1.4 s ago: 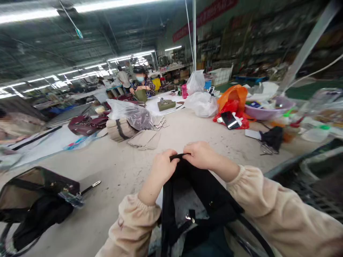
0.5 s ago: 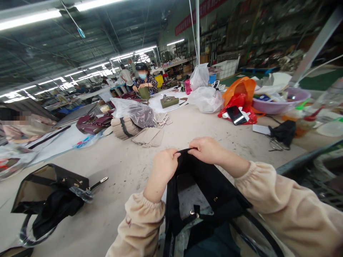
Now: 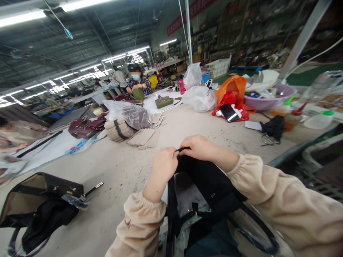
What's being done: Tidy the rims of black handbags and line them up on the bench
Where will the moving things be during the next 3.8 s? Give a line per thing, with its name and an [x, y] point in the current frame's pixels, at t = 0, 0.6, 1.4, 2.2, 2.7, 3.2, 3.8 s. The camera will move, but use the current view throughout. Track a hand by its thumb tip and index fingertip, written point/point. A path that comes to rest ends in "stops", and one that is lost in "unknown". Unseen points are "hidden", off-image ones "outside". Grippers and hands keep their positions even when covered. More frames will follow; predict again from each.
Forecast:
black handbag with plastic-wrapped handles: [202, 191] [201, 188] [197, 190] [195, 192] [195, 191] [191, 190] [186, 189]
left hand: [176, 153]/[176, 156] [173, 156]/[171, 149] [168, 160]/[167, 156] [172, 153]/[172, 152] [165, 155]/[163, 154] [165, 168]/[163, 163] [162, 161]/[162, 164]

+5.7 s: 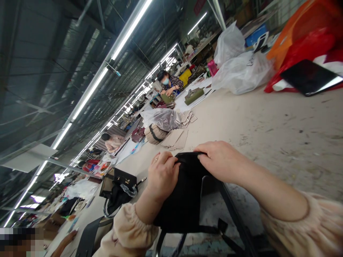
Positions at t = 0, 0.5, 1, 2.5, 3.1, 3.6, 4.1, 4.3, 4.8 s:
black handbag with plastic-wrapped handles: [192, 196] [191, 197] [194, 199] [193, 207] [188, 204] [187, 204] [186, 201] [187, 200] [187, 205]
left hand: [178, 163]/[178, 163] [180, 165]/[180, 165] [184, 157]/[184, 158] [187, 165]/[186, 170] [182, 163]/[182, 165] [183, 167]/[182, 171] [178, 165]/[179, 163] [178, 163]/[178, 166] [181, 172]/[184, 175]

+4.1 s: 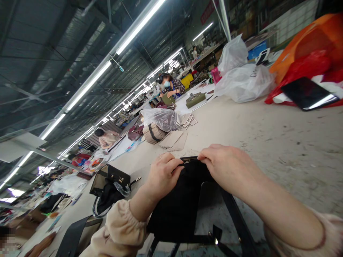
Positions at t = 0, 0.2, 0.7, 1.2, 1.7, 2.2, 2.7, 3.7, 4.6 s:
black handbag with plastic-wrapped handles: [189, 203] [189, 202] [190, 207] [190, 206] [199, 208] [206, 211] [205, 212] [201, 214] [197, 214]
left hand: [181, 166]/[183, 164] [182, 163]/[181, 166] [186, 172]/[187, 176] [187, 171]/[188, 175] [183, 174]/[185, 166] [181, 174]/[184, 173] [181, 177]/[185, 178] [183, 179]/[184, 185] [191, 189]/[185, 192]
right hand: [205, 158]/[201, 162] [205, 157]/[200, 162] [208, 158]/[204, 163] [199, 168]/[192, 171] [199, 168]/[194, 176] [194, 172]/[191, 177] [195, 171]/[198, 184] [189, 171]/[190, 179] [187, 168]/[190, 173]

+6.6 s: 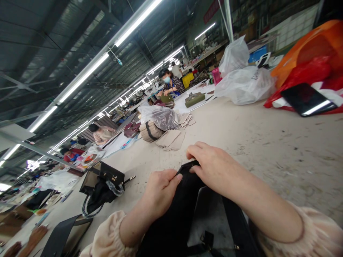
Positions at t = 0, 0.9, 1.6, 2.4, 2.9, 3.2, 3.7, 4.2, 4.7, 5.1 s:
black handbag with plastic-wrapped handles: [189, 214] [190, 215] [191, 219] [183, 208] [184, 206] [182, 205] [181, 203] [188, 206] [195, 215] [197, 217]
left hand: [181, 175]/[173, 189] [184, 178]/[174, 191] [183, 185]/[179, 188] [174, 173]/[174, 169] [173, 167]/[169, 178] [179, 168]/[175, 170] [183, 164]/[186, 163] [185, 165]/[185, 172] [188, 169]/[184, 177] [189, 167]/[186, 174]
right hand: [195, 164]/[188, 160] [189, 165]/[193, 171] [190, 164]/[192, 169] [202, 164]/[185, 147] [202, 165]/[185, 148] [202, 163]/[185, 153] [200, 164]/[184, 156] [197, 164]/[189, 167] [197, 165]/[202, 171] [199, 163]/[205, 170]

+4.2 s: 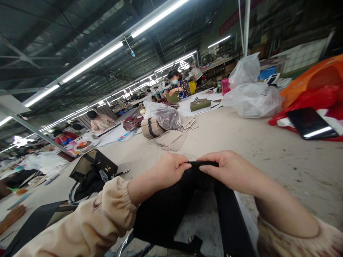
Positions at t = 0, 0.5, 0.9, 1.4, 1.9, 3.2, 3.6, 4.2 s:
black handbag with plastic-wrapped handles: [188, 208] [195, 219] [197, 221] [194, 217] [187, 215] [190, 219] [197, 227] [197, 229]
left hand: [189, 166]/[187, 173] [192, 171]/[186, 179] [194, 169]/[189, 176] [193, 177]/[195, 167] [193, 168]/[189, 175] [182, 165]/[175, 170] [180, 166]/[176, 166] [176, 167]/[180, 166]
right hand: [203, 167]/[194, 168] [203, 168]/[206, 175] [205, 166]/[210, 174] [209, 170]/[199, 166] [212, 159]/[205, 153] [205, 167]/[210, 172] [204, 166]/[209, 167] [183, 170]/[190, 166]

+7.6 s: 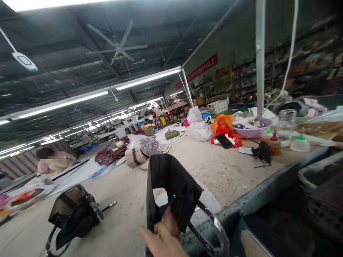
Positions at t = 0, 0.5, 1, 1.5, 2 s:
black handbag with plastic-wrapped handles: [171, 191] [175, 194] [183, 201] [187, 200] [189, 197]
right hand: [148, 254]/[138, 228] outside/[164, 219] [210, 224]/[206, 204] [213, 230]/[211, 212] [209, 256]/[203, 229]

